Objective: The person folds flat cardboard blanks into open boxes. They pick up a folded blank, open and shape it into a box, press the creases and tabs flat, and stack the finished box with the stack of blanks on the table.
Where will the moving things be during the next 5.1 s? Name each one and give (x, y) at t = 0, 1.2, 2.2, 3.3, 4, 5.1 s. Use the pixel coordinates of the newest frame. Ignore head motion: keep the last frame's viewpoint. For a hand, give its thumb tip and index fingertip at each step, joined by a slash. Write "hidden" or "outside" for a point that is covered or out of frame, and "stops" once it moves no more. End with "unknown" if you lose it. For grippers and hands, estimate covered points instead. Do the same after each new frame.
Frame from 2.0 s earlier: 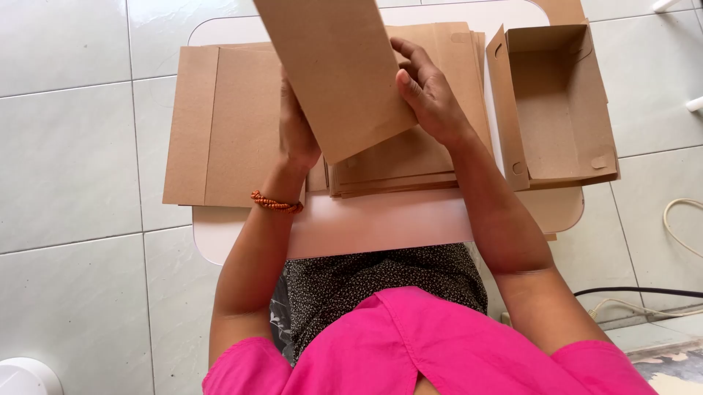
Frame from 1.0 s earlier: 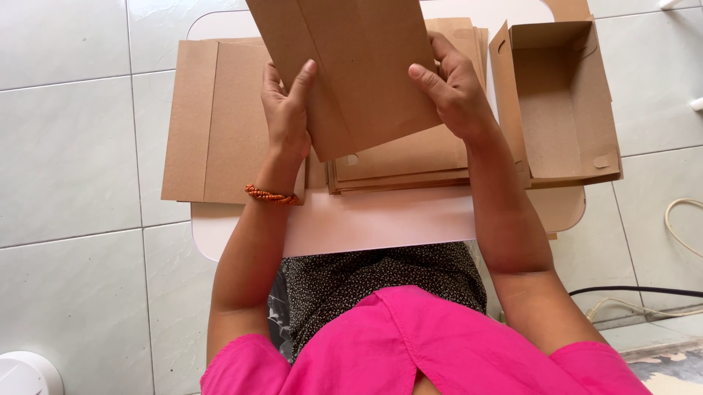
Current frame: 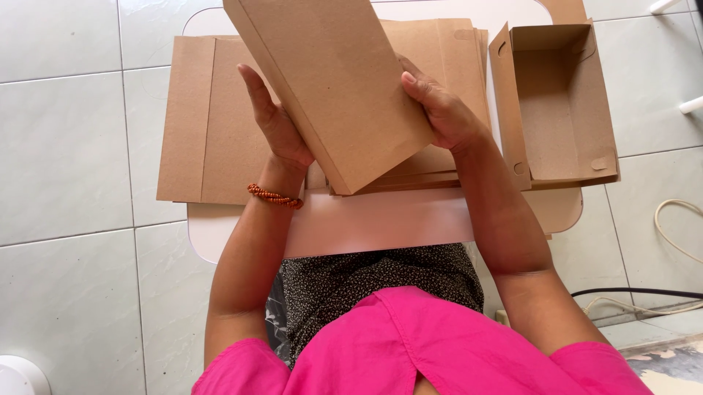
brown cardboard sleeve: (330, 82) (267, 117) (277, 76) (233, 67) (238, 87) (197, 84)
open cardboard tray box: (554, 104) (554, 104) (590, 101) (462, 176) (436, 164) (438, 159)
left hand: (243, 82)/(300, 50) (368, 82)/(403, 70) (323, 112)/(355, 98) (213, 113)/(237, 68) (185, 131)/(216, 85) (165, 170)/(166, 97)
right hand: (404, 80)/(382, 55) (595, 92)/(575, 93) (624, 122)/(592, 104) (527, 158)/(485, 135) (506, 146)/(470, 122) (509, 144)/(471, 121)

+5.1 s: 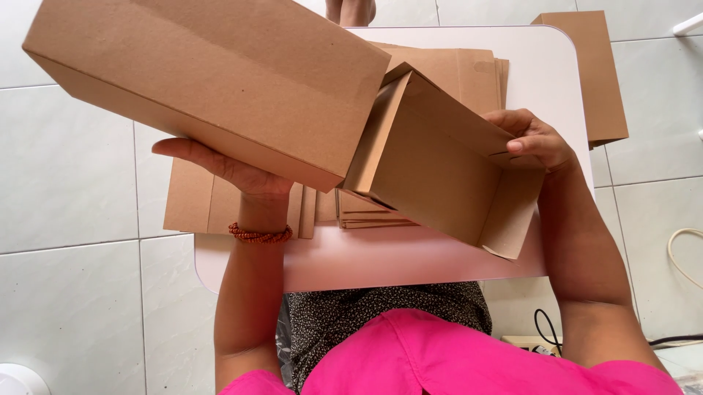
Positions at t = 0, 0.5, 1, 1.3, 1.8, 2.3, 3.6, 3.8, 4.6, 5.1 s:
brown cardboard sleeve: (209, 77) (177, 69) (306, 49) (293, 70) (289, 70) (322, 79) (206, 84) (191, 81) (227, 92) (238, 90)
open cardboard tray box: (445, 162) (459, 171) (459, 171) (459, 171) (459, 171) (459, 171) (459, 171) (459, 171) (443, 176) (439, 174)
left hand: (172, 160)/(177, 88) (155, 153)/(158, 78) (189, 144)/(251, 48) (264, 96)/(280, 72) (267, 101)/(278, 67) (280, 115)/(268, 67) (163, 146)/(132, 110) (125, 137)/(123, 78) (170, 141)/(150, 100) (166, 130)/(176, 77)
right hand: (517, 150)/(479, 126) (505, 95)/(510, 45) (408, 78)/(385, 47) (417, 107)/(402, 102) (436, 99)/(409, 47) (430, 112)/(401, 83) (431, 239)/(424, 124) (428, 276)/(408, 163) (497, 229)/(457, 165) (481, 218)/(455, 138)

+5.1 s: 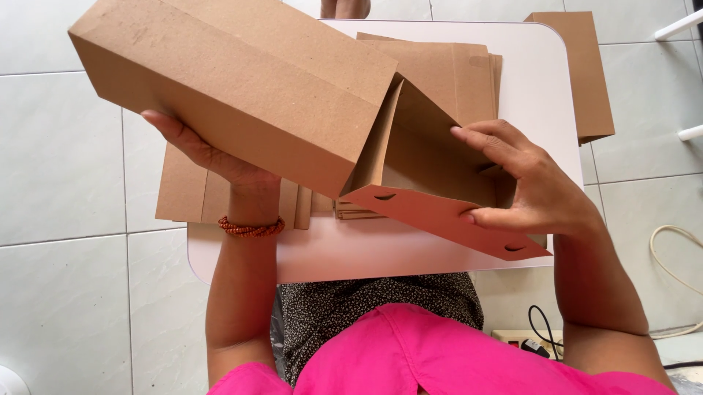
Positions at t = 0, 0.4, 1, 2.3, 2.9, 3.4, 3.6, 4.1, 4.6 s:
brown cardboard sleeve: (233, 86) (238, 83) (230, 81) (205, 69) (238, 78) (222, 70) (226, 75) (217, 77) (202, 75)
open cardboard tray box: (439, 173) (435, 165) (431, 155) (422, 139) (434, 218) (434, 205) (445, 192) (446, 180) (441, 187)
left hand: (158, 125)/(168, 71) (161, 124)/(172, 67) (164, 146)/(157, 79) (184, 148)/(200, 80) (195, 137)/(206, 74) (180, 128)/(191, 71) (178, 134)/(193, 72) (178, 141)/(198, 73) (167, 148)/(196, 79)
right hand: (478, 218)/(453, 138) (461, 208)/(451, 133) (436, 189)/(443, 190) (385, 183)/(419, 166) (365, 206)/(377, 150) (470, 171)/(452, 164) (480, 160)/(455, 141) (471, 148)/(446, 117) (470, 154)/(446, 119)

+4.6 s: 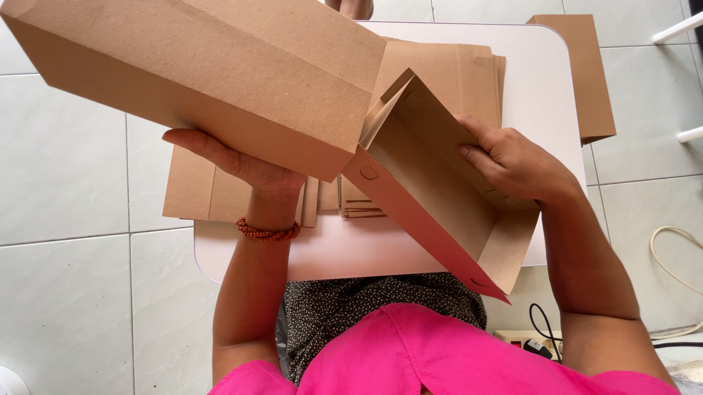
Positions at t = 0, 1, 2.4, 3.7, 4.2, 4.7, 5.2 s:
brown cardboard sleeve: (203, 71) (228, 76) (262, 65) (257, 59) (258, 64) (272, 75) (214, 67)
open cardboard tray box: (443, 184) (419, 197) (404, 196) (415, 197) (425, 196) (429, 215) (415, 182)
left hand: (168, 144)/(198, 75) (259, 122)/(188, 115) (243, 125)/(215, 86) (223, 119)/(252, 76) (248, 114)/(277, 79) (264, 120)/(295, 88) (195, 121)/(228, 79)
right hand: (472, 152)/(447, 116) (444, 174)/(413, 129) (414, 187)/(404, 112) (431, 131)/(410, 91) (384, 197)/(381, 166) (373, 188)/(387, 178) (481, 163)/(475, 163)

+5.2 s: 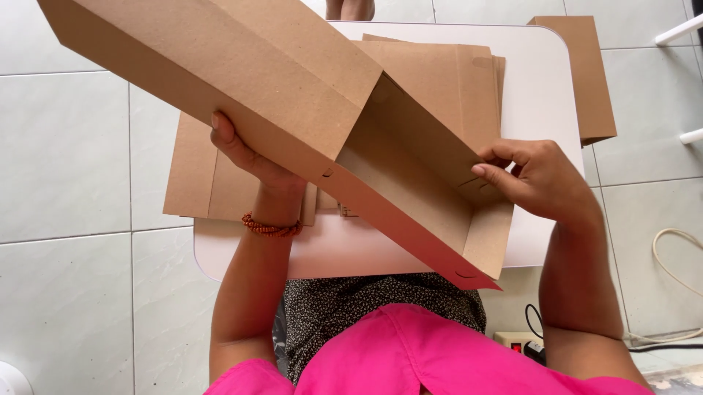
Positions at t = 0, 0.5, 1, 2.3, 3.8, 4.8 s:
brown cardboard sleeve: (220, 71) (222, 64) (212, 69) (392, 145) (376, 98) (368, 122)
open cardboard tray box: (417, 184) (423, 171) (424, 151) hidden hidden hidden
left hand: (200, 124)/(233, 83) (232, 137)/(255, 104) (263, 163)/(289, 143) (281, 106)/(314, 71) (260, 115)/(259, 91) (278, 110)/(268, 50)
right hand: (483, 166)/(477, 166) (487, 129)/(478, 138) (541, 147)/(522, 109) (508, 110)/(479, 77) (471, 139)/(469, 130) (464, 154)/(486, 79)

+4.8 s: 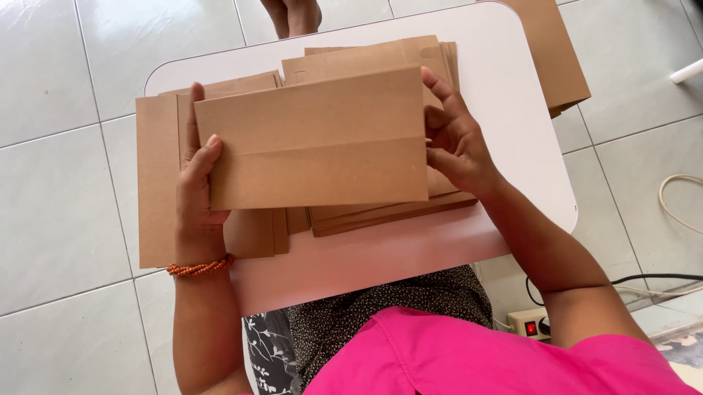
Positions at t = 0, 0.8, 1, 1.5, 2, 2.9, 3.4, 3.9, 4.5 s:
brown cardboard sleeve: (313, 140) (317, 146) (320, 159) (371, 156) (370, 135) (357, 145) (350, 149) (361, 136) (430, 89)
left hand: (221, 146)/(199, 90) (217, 140)/(196, 94) (216, 144)/(196, 91) (254, 164)/(250, 132) (200, 136)/(268, 104) (409, 149)/(363, 96) (412, 181)/(428, 150) (303, 211)/(270, 175) (317, 255)/(257, 205)
right hand: (417, 153)/(421, 76) (405, 155)/(411, 87) (414, 134)/(420, 103) (446, 91)/(439, 89) (486, 80)/(443, 81) (438, 107)/(428, 67) (418, 119)/(410, 78) (423, 108)/(437, 71) (562, 81)/(573, 27)

